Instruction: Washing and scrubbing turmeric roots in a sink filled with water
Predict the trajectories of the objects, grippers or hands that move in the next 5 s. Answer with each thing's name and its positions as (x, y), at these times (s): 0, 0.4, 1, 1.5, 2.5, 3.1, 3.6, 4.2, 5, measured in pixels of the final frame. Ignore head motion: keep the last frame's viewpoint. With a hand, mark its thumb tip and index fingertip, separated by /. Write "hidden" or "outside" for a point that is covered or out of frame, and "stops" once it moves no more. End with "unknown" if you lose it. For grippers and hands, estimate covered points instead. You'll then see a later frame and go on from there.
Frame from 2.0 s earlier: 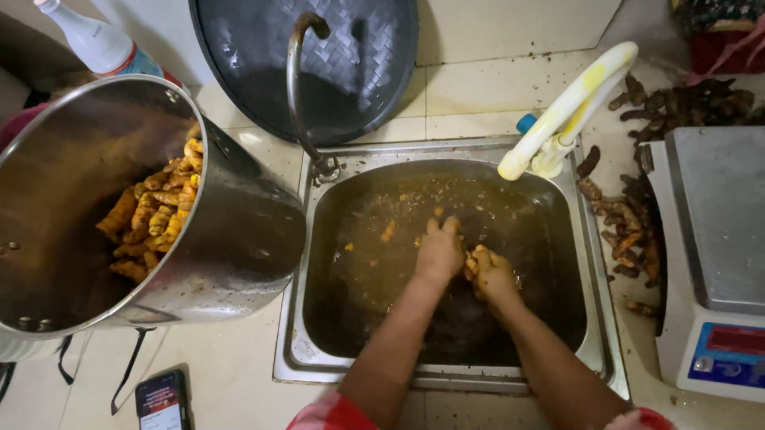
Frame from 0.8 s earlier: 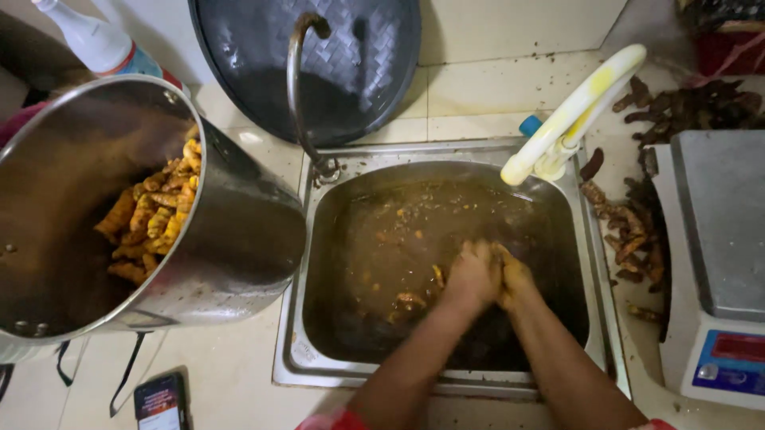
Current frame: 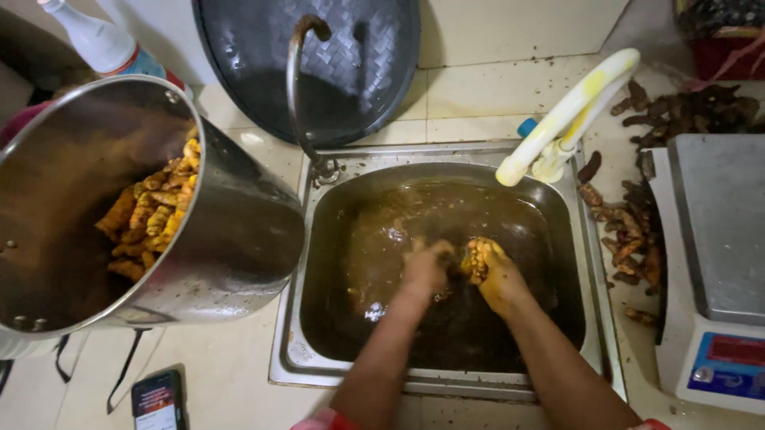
steel wool scrubber: (449, 260) (450, 254) (476, 265) (399, 237) hidden (430, 225) (483, 260) stops
knobby turmeric root: (477, 258) (470, 260) (483, 276) (484, 257) (479, 245) (487, 257) (495, 267) (484, 249) (499, 267)
left hand: (439, 270)/(452, 255) (446, 255)/(453, 246) (473, 270)/(483, 258) (410, 255)/(411, 235) (471, 239)/(466, 228) (439, 229)/(429, 217) (481, 258)/(474, 240) (472, 246)/(472, 230) (485, 271)/(486, 247)
right hand: (485, 243)/(476, 238) (475, 246)/(465, 241) (472, 256)/(465, 259) (498, 234)/(470, 239) (504, 221)/(480, 236) (505, 235)/(473, 233) (488, 248)/(483, 249) (490, 242)/(482, 237) (498, 246)/(488, 246)

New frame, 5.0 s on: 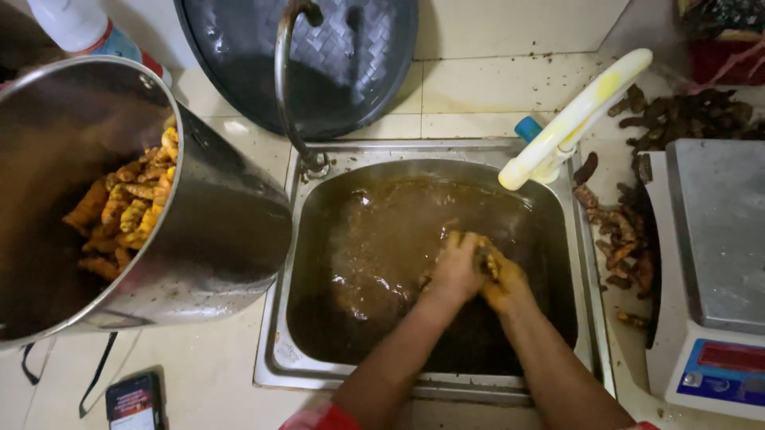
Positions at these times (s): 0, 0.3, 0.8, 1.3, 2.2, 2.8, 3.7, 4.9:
steel wool scrubber: (480, 257) (482, 257) (460, 255) (484, 267) (403, 242) (446, 241) hidden (465, 256)
knobby turmeric root: (491, 265) (490, 265) (488, 255) (478, 241) (468, 255) (468, 256) (468, 266) (470, 269)
left hand: (478, 269)/(480, 245) (482, 270)/(482, 247) (467, 258)/(467, 240) (497, 273)/(488, 252) (413, 251)/(402, 232) (449, 243)/(455, 232) (413, 263)/(400, 242) (469, 257)/(471, 246)
right hand: (491, 244)/(482, 244) (486, 248)/(478, 243) (492, 246)/(484, 235) (478, 239)/(468, 231) (479, 238)/(461, 247) (476, 241)/(471, 251) (472, 245)/(473, 264) (470, 243)/(469, 246)

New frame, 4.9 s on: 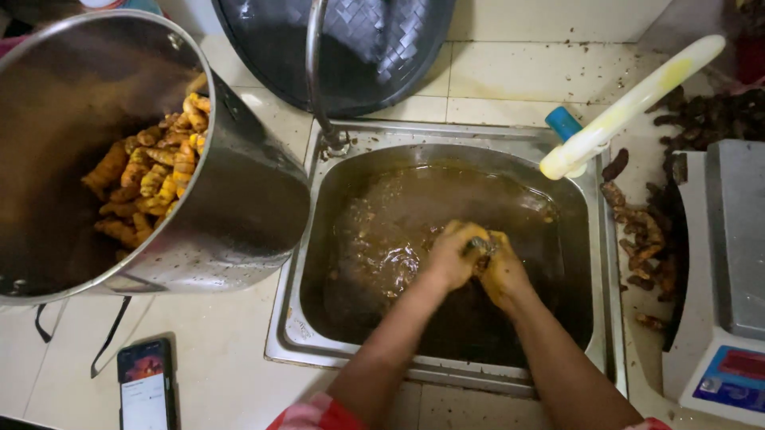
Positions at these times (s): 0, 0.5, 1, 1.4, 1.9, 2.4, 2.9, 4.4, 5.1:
steel wool scrubber: (479, 248) (448, 228) (468, 253) (406, 228) (430, 237) (429, 228) (477, 254) (439, 238) (434, 234)
left hand: (483, 250)/(486, 239) (441, 245)/(452, 245) (461, 244)/(470, 240) (413, 256)/(417, 227) (445, 238)/(438, 233) (440, 234)/(431, 223) (468, 260)/(478, 243) (447, 242)/(450, 227) (436, 245)/(441, 231)
right hand: (484, 236)/(483, 239) (489, 238)/(484, 245) (482, 248)/(477, 253) (482, 244)/(478, 238) (480, 248)/(469, 245) (487, 248)/(464, 238) (470, 275)/(462, 246) (481, 254)/(473, 241) (486, 251)/(478, 237)

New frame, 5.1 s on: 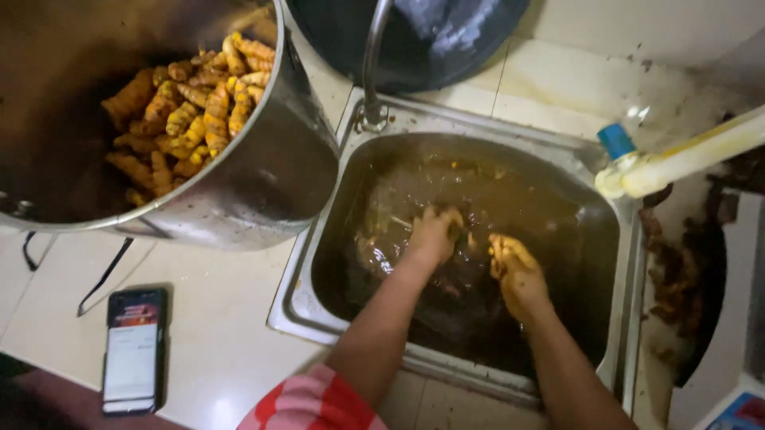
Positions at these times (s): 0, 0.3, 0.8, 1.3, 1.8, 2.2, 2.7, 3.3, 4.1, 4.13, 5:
steel wool scrubber: (452, 227) (477, 243) (491, 253) (504, 263) (503, 257) (426, 222) (462, 240) (494, 249) (501, 257) stops
knobby turmeric root: (496, 253) (491, 265) (488, 267) (516, 268) (508, 265) (513, 256) (509, 258) (497, 266) hidden hidden (505, 253)
left hand: (452, 239)/(460, 225) (483, 245)/(477, 228) (467, 248)/(465, 224) (514, 269)/(517, 254) (496, 260)/(502, 246) (432, 250)/(440, 232) (465, 242)/(466, 234) (501, 248)/(504, 236) (505, 259)/(497, 245) (510, 267)/(503, 254) (440, 277)/(439, 252)
right hand: (503, 253)/(496, 237) (496, 252)/(490, 244) (494, 251)/(482, 249) (470, 273)/(486, 248) (513, 241)/(501, 242) (533, 242)/(523, 246) (530, 240)/(516, 239) (501, 240)/(494, 240) (507, 243)/(499, 241) (507, 242)/(498, 240) (518, 237)/(505, 236)

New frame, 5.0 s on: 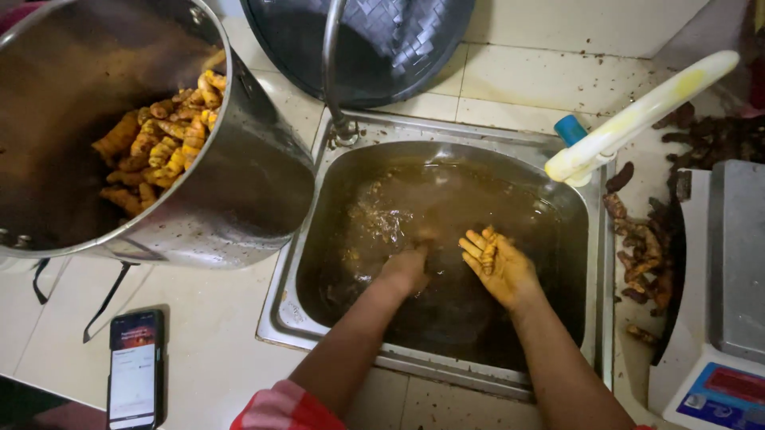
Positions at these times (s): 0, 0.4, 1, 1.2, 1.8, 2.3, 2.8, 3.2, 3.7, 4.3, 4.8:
steel wool scrubber: (489, 258) (491, 259) (497, 268) (493, 265) (398, 220) (486, 255) (447, 257) (459, 252) (435, 229) (441, 246) (436, 243)
knobby turmeric root: (488, 251) (497, 251) (491, 243) (492, 245) (492, 246) (492, 246) (468, 252) (468, 268) (459, 256) (460, 252) (459, 263)
left hand: (428, 279)/(425, 255) (484, 261)/(486, 241) (497, 278)/(508, 265) (482, 267)/(493, 250) (410, 243)/(418, 224) (479, 266)/(487, 244) (445, 265)/(447, 246) (453, 271)/(466, 245) (432, 250)/(444, 237) (441, 256)/(448, 241) (430, 252)/(442, 245)
right hand: (498, 233)/(485, 233) (498, 238)/(486, 241) (500, 235)/(487, 234) (499, 236)/(485, 235) (507, 234)/(495, 228) (497, 237)/(486, 244) (492, 234)/(462, 229) (457, 271)/(455, 250) (458, 261)/(457, 248) (460, 255)/(455, 251) (456, 262)/(454, 255)

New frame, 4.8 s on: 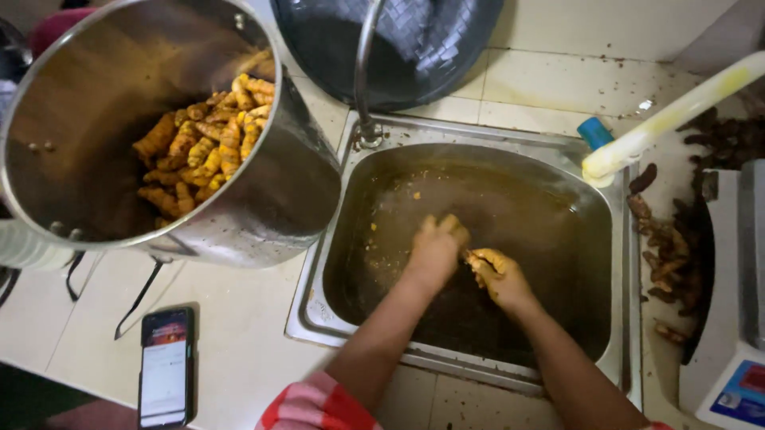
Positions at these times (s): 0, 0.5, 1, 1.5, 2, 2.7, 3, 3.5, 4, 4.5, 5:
steel wool scrubber: (455, 242) (472, 259) (478, 277) (472, 266) (412, 231) (485, 258) (434, 265) (443, 317) (338, 127) (415, 243) (443, 263)
knobby turmeric root: (477, 263) (484, 266) (484, 267) (484, 267) (481, 264) (495, 248) (474, 258) (453, 273) (155, 107) hidden hidden
left hand: (450, 251)/(462, 244) (469, 261)/(475, 264) (474, 269)/(479, 274) (471, 269)/(481, 260) (418, 248)/(423, 235) (476, 267)/(483, 253) (447, 272)/(443, 253) (459, 287)/(449, 274) (384, 153)/(390, 139) (423, 242)/(414, 228) (445, 249)/(441, 243)
right hand: (474, 262)/(472, 255) (473, 267)/(470, 259) (474, 284)/(467, 274) (473, 268)/(472, 260) (477, 268)/(479, 255) (475, 262)/(488, 237) (472, 265)/(491, 237) (462, 287)/(457, 248) (465, 263)/(483, 266) (465, 263)/(469, 282) (495, 243)/(465, 269)

